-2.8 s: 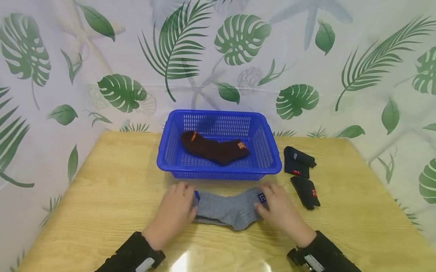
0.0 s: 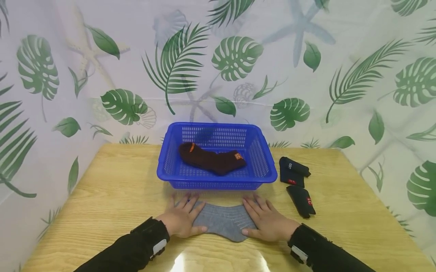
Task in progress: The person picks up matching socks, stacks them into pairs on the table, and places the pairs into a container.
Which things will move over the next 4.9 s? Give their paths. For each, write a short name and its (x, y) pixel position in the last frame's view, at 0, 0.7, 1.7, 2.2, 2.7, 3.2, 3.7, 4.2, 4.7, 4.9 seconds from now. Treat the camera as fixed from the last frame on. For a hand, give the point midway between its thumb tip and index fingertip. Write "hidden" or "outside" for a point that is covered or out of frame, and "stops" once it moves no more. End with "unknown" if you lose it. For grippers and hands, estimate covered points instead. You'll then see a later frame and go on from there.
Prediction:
pair of gray socks: (224, 220) (224, 220) (221, 217) (220, 188) (219, 194) (215, 152) (217, 165) (215, 169) stops
left hand: (214, 208) (212, 206) (191, 200) (190, 180) (185, 172) (194, 134) (194, 145) (195, 151) (199, 150) (207, 152)
right hand: (247, 209) (246, 206) (260, 202) (263, 178) (263, 180) (249, 143) (247, 154) (244, 156) (244, 159) (234, 162)

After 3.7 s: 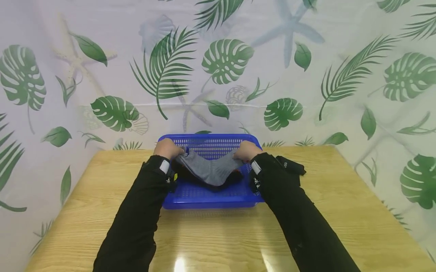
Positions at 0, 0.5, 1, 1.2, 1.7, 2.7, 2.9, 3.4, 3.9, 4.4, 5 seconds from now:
navy sock with red logo: (298, 199) (298, 199) (298, 199) (298, 199) (298, 199) (298, 199) (295, 201) (265, 229) (234, 223) (240, 228) (223, 228)
left hand: (188, 150) (190, 155) (194, 154) (202, 156) (203, 172) (202, 175) (203, 188) (227, 213) (239, 216) (234, 228) (197, 222)
right hand: (242, 157) (239, 158) (239, 160) (229, 165) (225, 178) unknown

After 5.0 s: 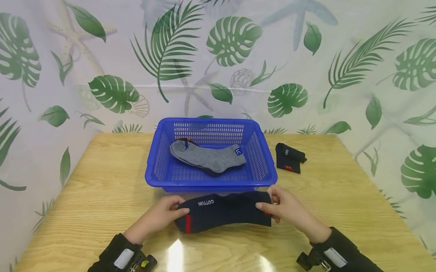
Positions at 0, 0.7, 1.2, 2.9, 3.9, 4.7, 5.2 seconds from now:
navy sock with red logo: (225, 210) (222, 217) (221, 217) (222, 220) (224, 218) stops
left hand: (199, 204) (193, 226) (195, 228) (196, 206) (213, 221) stops
right hand: (266, 197) (260, 223) (257, 225) (255, 198) (240, 222) (278, 173) (284, 174)

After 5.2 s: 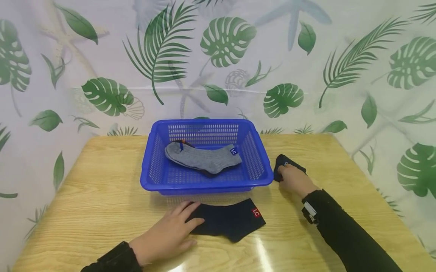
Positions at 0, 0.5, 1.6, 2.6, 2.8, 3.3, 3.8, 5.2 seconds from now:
navy sock with red logo: (287, 165) (292, 185) (240, 214) (223, 218) (222, 218) (220, 217) (221, 214) (220, 219)
left hand: (208, 222) (208, 211) (226, 202) (198, 205) (198, 205) (200, 205) (220, 233) (199, 205)
right hand: (282, 175) (294, 173) (271, 191) (257, 201) (256, 202) (252, 208) (233, 233) (255, 204)

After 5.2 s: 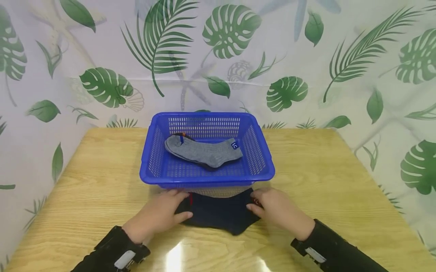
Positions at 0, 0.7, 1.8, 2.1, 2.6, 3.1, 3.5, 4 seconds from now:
navy sock with red logo: (220, 212) (220, 211) (217, 207) (214, 160) (210, 138) (208, 151) (209, 153) (204, 155)
left hand: (199, 198) (192, 202) (186, 192) (180, 145) (184, 119) (187, 134) (191, 131) (204, 151)
right hand: (256, 198) (260, 198) (260, 189) (254, 150) (240, 129) (240, 141) (236, 139) (219, 156)

